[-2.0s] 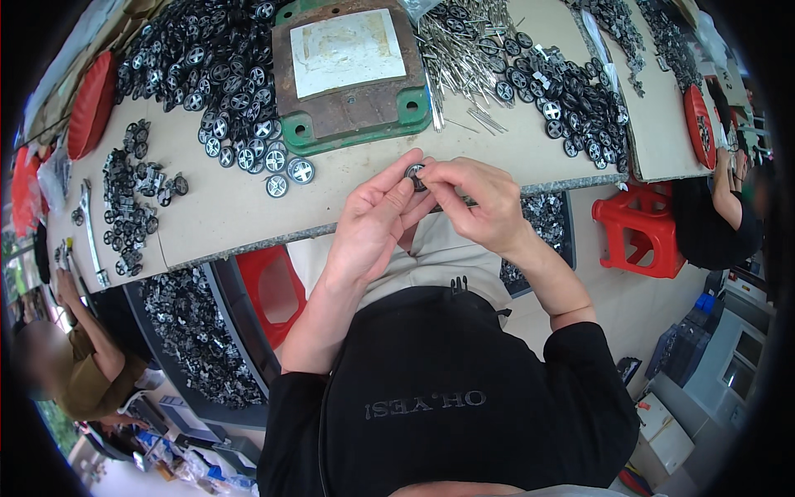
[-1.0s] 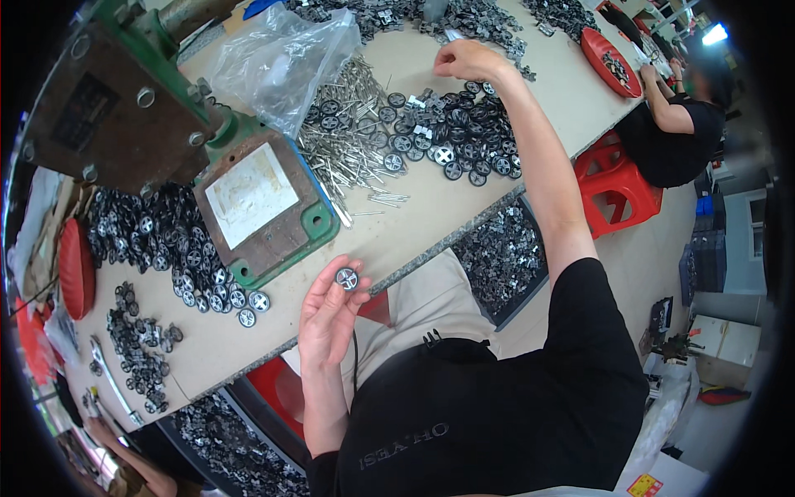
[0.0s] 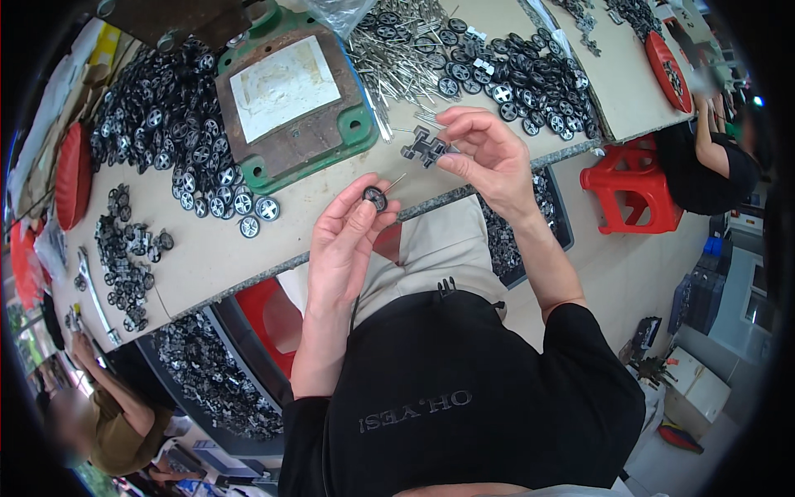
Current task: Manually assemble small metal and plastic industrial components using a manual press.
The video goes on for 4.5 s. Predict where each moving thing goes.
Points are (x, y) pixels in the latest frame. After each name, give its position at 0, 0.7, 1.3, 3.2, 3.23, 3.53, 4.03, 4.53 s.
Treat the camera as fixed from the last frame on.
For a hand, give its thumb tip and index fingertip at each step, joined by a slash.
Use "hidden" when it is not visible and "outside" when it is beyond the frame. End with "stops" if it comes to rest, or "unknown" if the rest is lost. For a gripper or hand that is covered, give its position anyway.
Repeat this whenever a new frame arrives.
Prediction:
left hand: (366, 203)/(372, 176) (378, 206)/(375, 178) (377, 211)/(372, 184) (378, 209)/(377, 181) stops
right hand: (443, 160)/(445, 135) (432, 165)/(432, 136) (430, 167)/(430, 137) (432, 166)/(432, 138) (432, 166)/(432, 139) (433, 168)/(433, 142) (434, 173)/(435, 152) (430, 165)/(420, 133)

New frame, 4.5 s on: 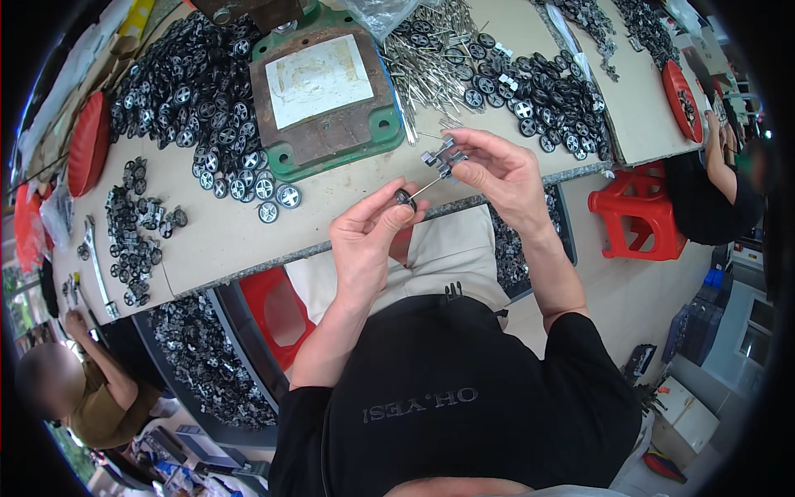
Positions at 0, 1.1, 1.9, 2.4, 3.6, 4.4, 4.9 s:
black toy wheel with silver spokes: (405, 200) (398, 204) (403, 202) (403, 198) (416, 208) (410, 193) (364, 131)
thin steel axle pin: (426, 186) (417, 191) (418, 190) (419, 186) (442, 195) (437, 181) hidden
small grey metal chassis: (443, 157) (429, 165) (416, 185) (417, 180) (433, 192) (425, 182) (363, 155)
black toy wheel with silver spokes: hidden hidden (477, 97) (479, 99) (458, 181) (453, 169) (377, 156)
left hand: (405, 208)/(401, 179) (400, 214)/(392, 186) (400, 208)/(403, 180) (397, 198)/(405, 174) (416, 207)/(420, 179) (419, 203)/(413, 173) (367, 164)/(358, 133)
right hand: (454, 168)/(448, 137) (443, 179)/(430, 151) (433, 194)/(424, 170) (480, 107)/(470, 82) (466, 192)/(443, 167) (452, 187)/(442, 178) (422, 183)/(408, 147)

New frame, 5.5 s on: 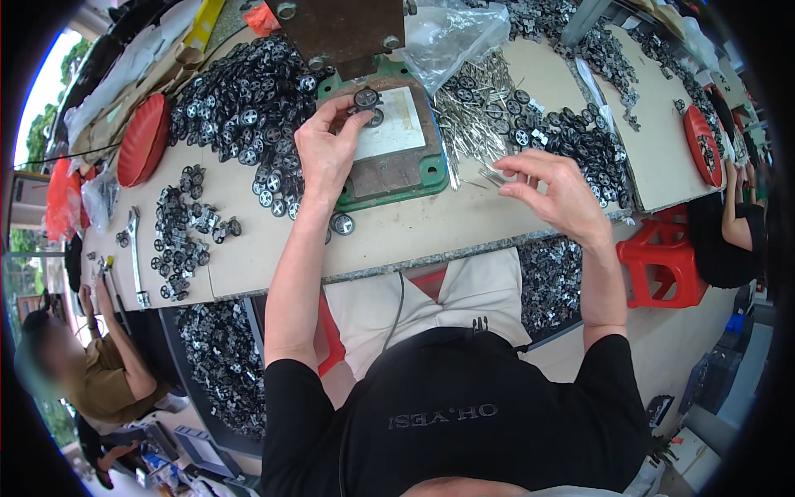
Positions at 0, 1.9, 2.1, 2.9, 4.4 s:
black toy wheel with silver spokes: (373, 117) (339, 138) hidden hidden hidden
small grey metal chassis: (361, 109) (320, 127) (251, 171) (224, 212) (224, 212)
black toy wheel with silver spokes: (366, 98) (319, 118) hidden hidden hidden
black toy wheel with silver spokes: (322, 240) (322, 240) (322, 240) (317, 249) (438, 240)
left hand: (365, 114)/(359, 100) (325, 134)/(315, 110) (258, 173)/(247, 152) (325, 252)/(319, 236) (433, 248)/(440, 222)

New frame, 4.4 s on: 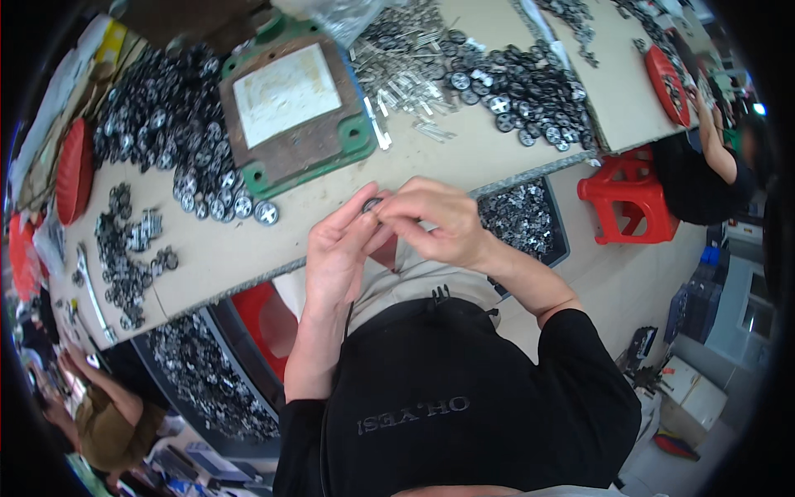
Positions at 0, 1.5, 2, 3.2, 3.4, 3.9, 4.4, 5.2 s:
small grey metal chassis: hidden (433, 139) (418, 150) (395, 180) (390, 183) stops
black toy wheel with silver spokes: hidden hidden hidden hidden hidden (462, 80) (428, 161) (413, 166)
left hand: (370, 216)/(375, 184) (375, 200)/(376, 175) (375, 201)/(374, 178) (383, 205)/(370, 176) (378, 202)/(373, 174) (361, 201)/(371, 178) (378, 203)/(378, 180) (378, 205)/(372, 181)
right hand: (392, 210)/(388, 203) (447, 142)/(431, 126) (429, 161)/(418, 132) (398, 194)/(389, 166) (406, 189)/(399, 162) (468, 85)/(463, 62) (428, 173)/(416, 150) (423, 182)/(410, 157)

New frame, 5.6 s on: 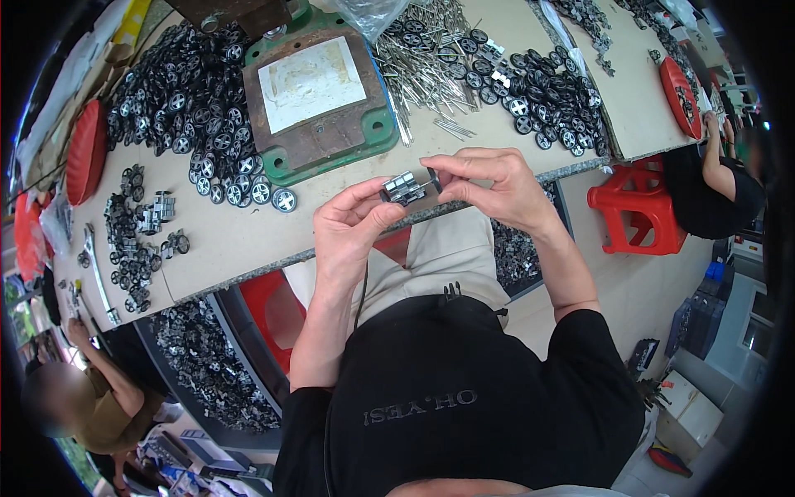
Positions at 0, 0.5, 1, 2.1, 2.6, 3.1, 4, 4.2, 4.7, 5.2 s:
black toy wheel with silver spokes: (388, 195) (391, 197) (304, 90) (315, 68) (306, 82) hidden hidden hidden hidden hidden
small grey metal chassis: (404, 189) (407, 187) (290, 86) (303, 60) (296, 76) (164, 201) hidden hidden hidden hidden
black toy wheel with silver spokes: (435, 180) (435, 179) (294, 71) (308, 49) (302, 63) hidden hidden hidden hidden hidden
black toy wheel with silver spokes: (283, 200) (283, 200) (283, 200) (283, 200) (283, 200) (283, 200) (321, 192) (332, 190) (351, 191) (377, 193)
left hand: (395, 208)/(387, 179) (396, 208)/(389, 181) (298, 96)/(288, 82) (299, 72)/(287, 64) (294, 82)/(280, 72) (180, 204)/(159, 197) (294, 188)/(290, 167) (328, 190)/(335, 162) (341, 198)/(349, 165) (364, 199)/(372, 169)
right hand: (447, 190)/(429, 162) (422, 188)/(422, 179) (410, 123)/(405, 97) unknown

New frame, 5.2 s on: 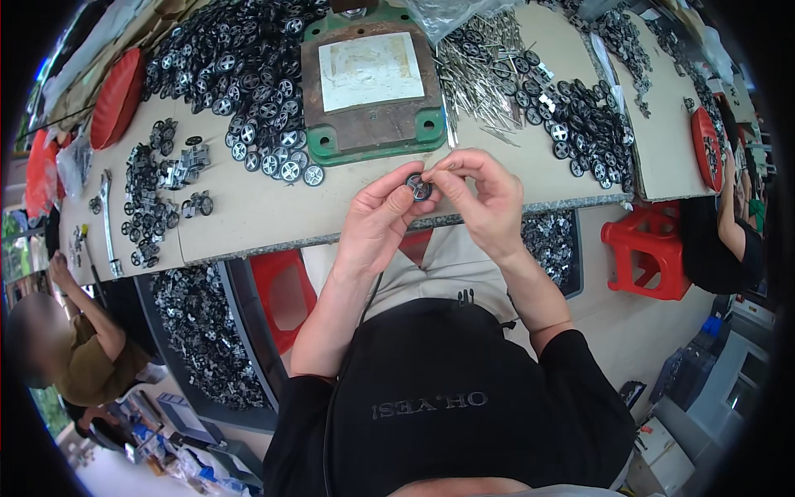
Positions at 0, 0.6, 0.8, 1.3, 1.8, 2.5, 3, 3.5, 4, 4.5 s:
black toy wheel with silver spokes: (419, 186) (428, 183) (430, 184) (437, 184) (434, 182) (433, 183) (439, 185) (426, 188) stops
thin steel axle pin: (426, 179) (440, 177) (444, 177) (453, 176) (456, 174) (457, 177) (455, 179) (449, 178) stops
small grey metal chassis: hidden (560, 73) (548, 70) (538, 110) (491, 148) (490, 151) (469, 166) (450, 174) (453, 180) (448, 174)
black toy wheel with silver spokes: hidden hidden hidden hidden hidden hidden hidden (527, 99) (521, 99) (510, 156)
left hand: (404, 190)/(416, 163) (409, 183)/(425, 162) (413, 183)/(428, 162) (424, 184)/(434, 163) (431, 189)/(432, 164) (435, 195)/(428, 167) (435, 193)/(431, 164) (417, 191)/(428, 165) (411, 187)/(427, 172) (413, 183)/(423, 169)
right hand: (440, 176)/(439, 167) (484, 150)/(478, 133) (540, 69)/(548, 51) (536, 119)/(523, 107) (491, 165)/(485, 144) (483, 172)/(485, 147) (460, 184)/(455, 173) (509, 152)/(506, 138) (527, 103)/(529, 91) (510, 173)/(499, 154)

